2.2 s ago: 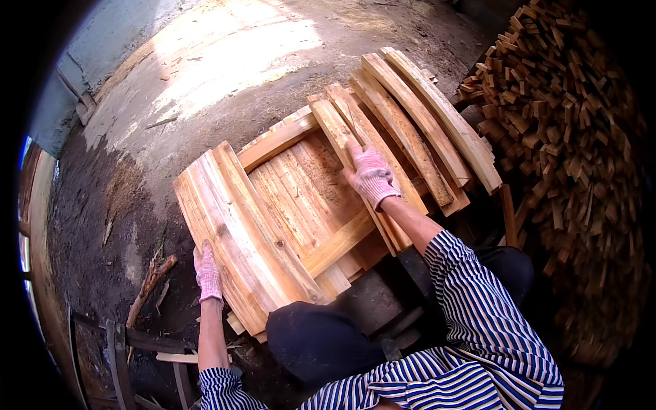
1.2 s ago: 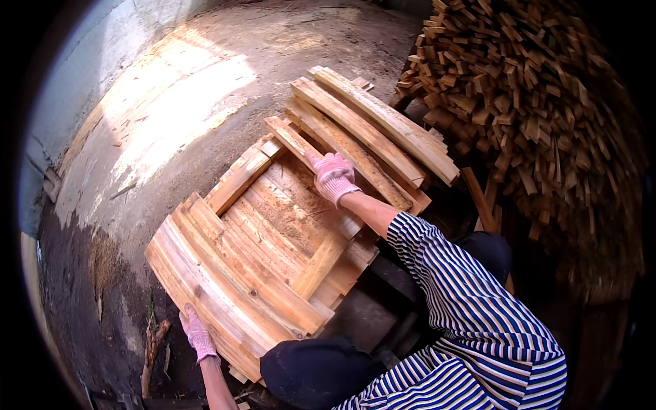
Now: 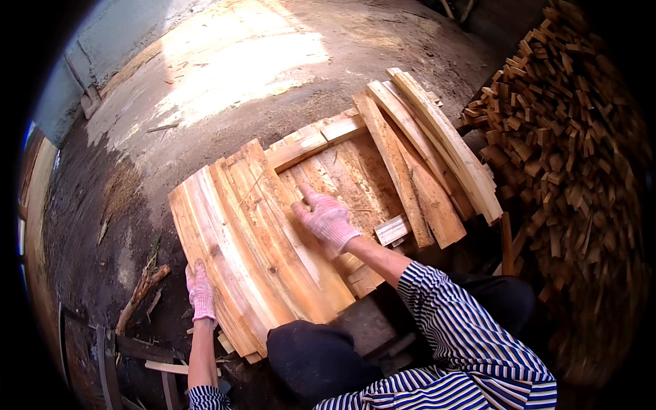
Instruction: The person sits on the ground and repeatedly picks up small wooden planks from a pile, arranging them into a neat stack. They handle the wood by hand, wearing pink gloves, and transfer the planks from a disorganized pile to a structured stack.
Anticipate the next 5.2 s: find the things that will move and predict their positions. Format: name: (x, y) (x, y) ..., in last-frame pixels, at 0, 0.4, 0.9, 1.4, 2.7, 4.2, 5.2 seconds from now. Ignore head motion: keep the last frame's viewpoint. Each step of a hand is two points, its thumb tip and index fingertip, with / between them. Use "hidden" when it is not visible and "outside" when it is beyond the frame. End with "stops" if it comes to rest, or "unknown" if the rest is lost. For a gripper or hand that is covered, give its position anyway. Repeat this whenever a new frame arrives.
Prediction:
rough wooden plank: (396, 167) (398, 161) (323, 214) (323, 214) (323, 214) (323, 214) hidden
reddish wooden plank: (422, 184) (422, 184) (422, 184) (392, 184) (336, 201) (322, 206) (322, 206)
pale long wooden slats: (449, 140) (449, 140) (449, 140) (449, 140) (449, 140) (482, 146) (359, 194)
pale wooden planks: hidden hidden hidden hidden hidden (462, 149) (442, 139)
left hand: (197, 261)/(198, 259) (194, 261)/(195, 258) (193, 261)/(194, 258) (194, 259)/(194, 257) (176, 250)/(185, 259) (192, 233)/(183, 237) (331, 149)/(348, 151)
right hand: (294, 207)/(303, 182) (389, 165)/(391, 136) (372, 173)/(374, 146) (365, 192)/(361, 162) (339, 182)/(348, 161) (440, 136)/(457, 127) (443, 154)/(443, 134)

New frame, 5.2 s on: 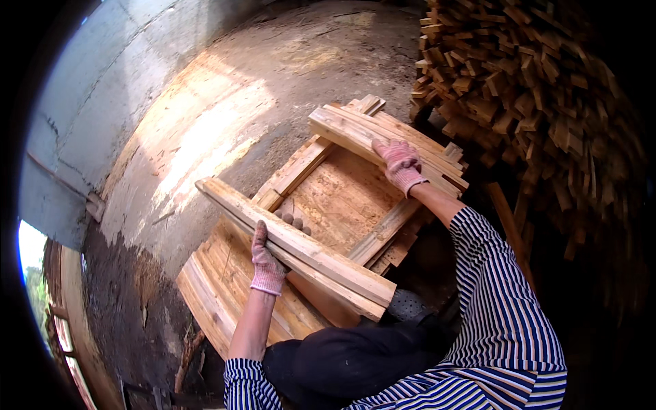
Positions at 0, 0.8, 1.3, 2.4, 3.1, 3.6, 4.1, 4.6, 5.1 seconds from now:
pale long wooden slats: (297, 248) (254, 269) (253, 281) (250, 280) (249, 277) (249, 273) (249, 279) (197, 280) (231, 233)
pale wooden planks: (379, 150) (302, 227) (304, 247) (304, 247) (304, 247) (304, 247) (304, 247) (304, 247) hidden
light wooden plank: hidden (372, 162) (378, 156) (320, 237) (320, 237) (320, 237) (320, 237) (320, 237) hidden
brown wooden plank: hidden (391, 146) (391, 146) (383, 141) (326, 216) (326, 216) (326, 216) (326, 216) hidden
tan wooden plank: hidden hidden (401, 140) (401, 140) (385, 152) (346, 234) (346, 234) hidden hidden
golden wooden plank: hidden hidden hidden (399, 132) (399, 132) (403, 120) (345, 195) (350, 205) (350, 205)
left hand: (260, 219)/(280, 211) (229, 240)/(245, 237) (226, 255)/(243, 248) (225, 256)/(242, 250) (225, 258)/(242, 251) (225, 258)/(241, 251) (227, 253)/(243, 248) (211, 261)/(224, 248) (293, 320)/(272, 292)
right hand: (387, 164)/(380, 142) (304, 243)/(296, 218) (374, 158)/(359, 141) (383, 138)/(370, 123) (375, 154)/(364, 139) (392, 132)/(390, 115) (345, 195)/(342, 179) (248, 263)/(227, 249) (238, 232)/(226, 226)

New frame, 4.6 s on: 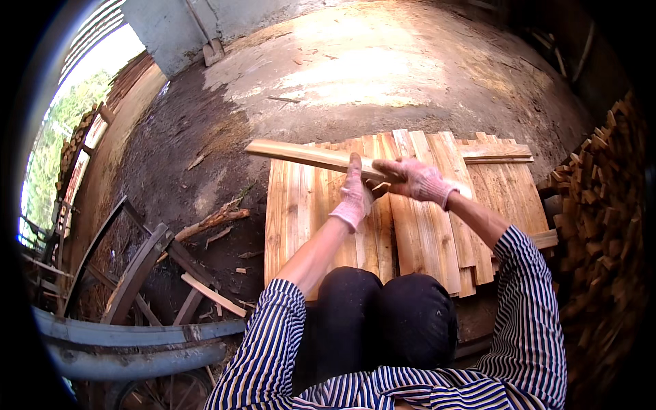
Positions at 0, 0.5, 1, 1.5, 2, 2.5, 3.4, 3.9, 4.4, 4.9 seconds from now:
pale long wooden slats: (354, 164) (386, 154) (440, 75) stops
left hand: (358, 161)/(366, 161) (373, 260)/(377, 225) (366, 271)/(383, 248) (414, 265)/(433, 240) (523, 191)/(527, 176) unknown
right hand: (389, 187)/(377, 163) (382, 159)/(375, 147) (462, 113)/(455, 79) unknown

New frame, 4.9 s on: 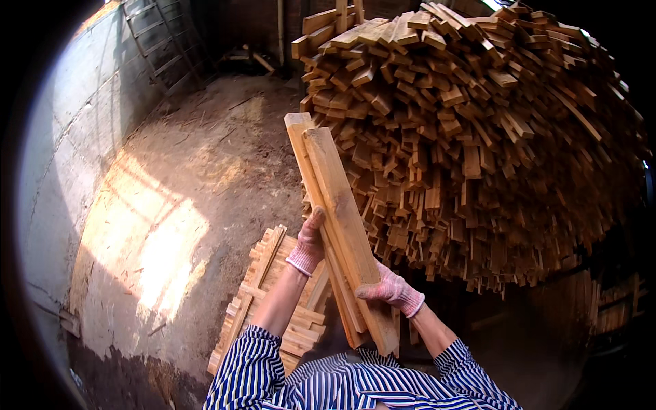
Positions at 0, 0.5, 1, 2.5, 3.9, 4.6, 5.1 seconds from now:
bundle of flat wooden planks: (340, 234) (263, 332) (248, 319) (279, 303) hidden hidden hidden
left hand: (317, 210)/(334, 204) (275, 332)/(272, 321) (259, 329)/(260, 325) (240, 337)/(228, 333) (412, 72)/(399, 35) outside/(434, 6) (453, 20)/(443, 19)
right hand: (356, 293)/(352, 251) (288, 326)/(279, 308) (272, 328)/(265, 306) (291, 295)/(283, 284) (477, 59)/(501, 32) (466, 13)/(475, 7) (462, 16)/(461, 15)

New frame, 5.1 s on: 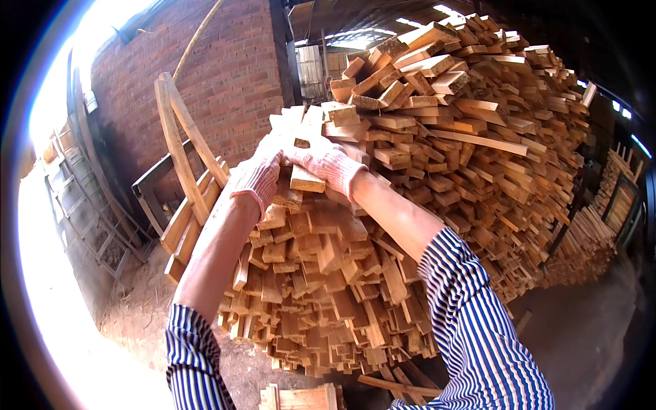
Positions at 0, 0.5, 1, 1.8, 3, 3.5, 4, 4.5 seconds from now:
bundle of mixed wooden planks: (305, 146) (338, 221) (339, 276) outside outside outside outside outside
left hand: (284, 158)/(277, 160) (322, 205)/(335, 212) (347, 328)/(338, 310) outside outside outside outside outside
right hand: (286, 153)/(291, 140) (341, 173)/(344, 186) (377, 277)/(360, 266) outside outside outside outside outside

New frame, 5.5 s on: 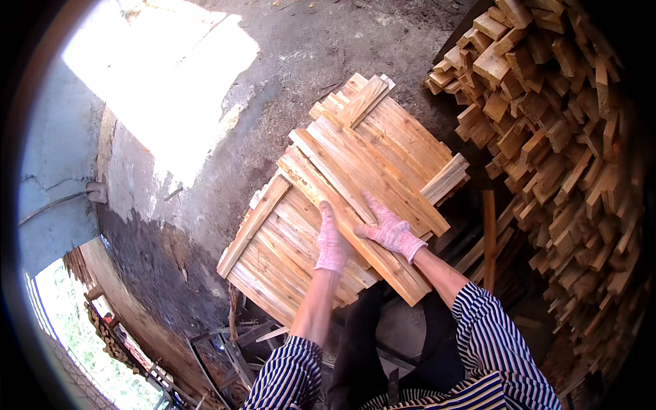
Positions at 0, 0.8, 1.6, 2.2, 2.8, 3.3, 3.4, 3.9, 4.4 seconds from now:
bundle of mixed wooden planks: (354, 210) (372, 177) (388, 159) hidden hidden hidden hidden hidden hidden
left hand: (322, 201)/(338, 202) (318, 190)/(335, 184) (367, 217)/(340, 172) (498, 178)/(474, 81) unknown
right hand: (353, 232)/(366, 191) (388, 169)/(388, 148) (404, 153)/(396, 139) (512, 308)/(532, 284) unknown

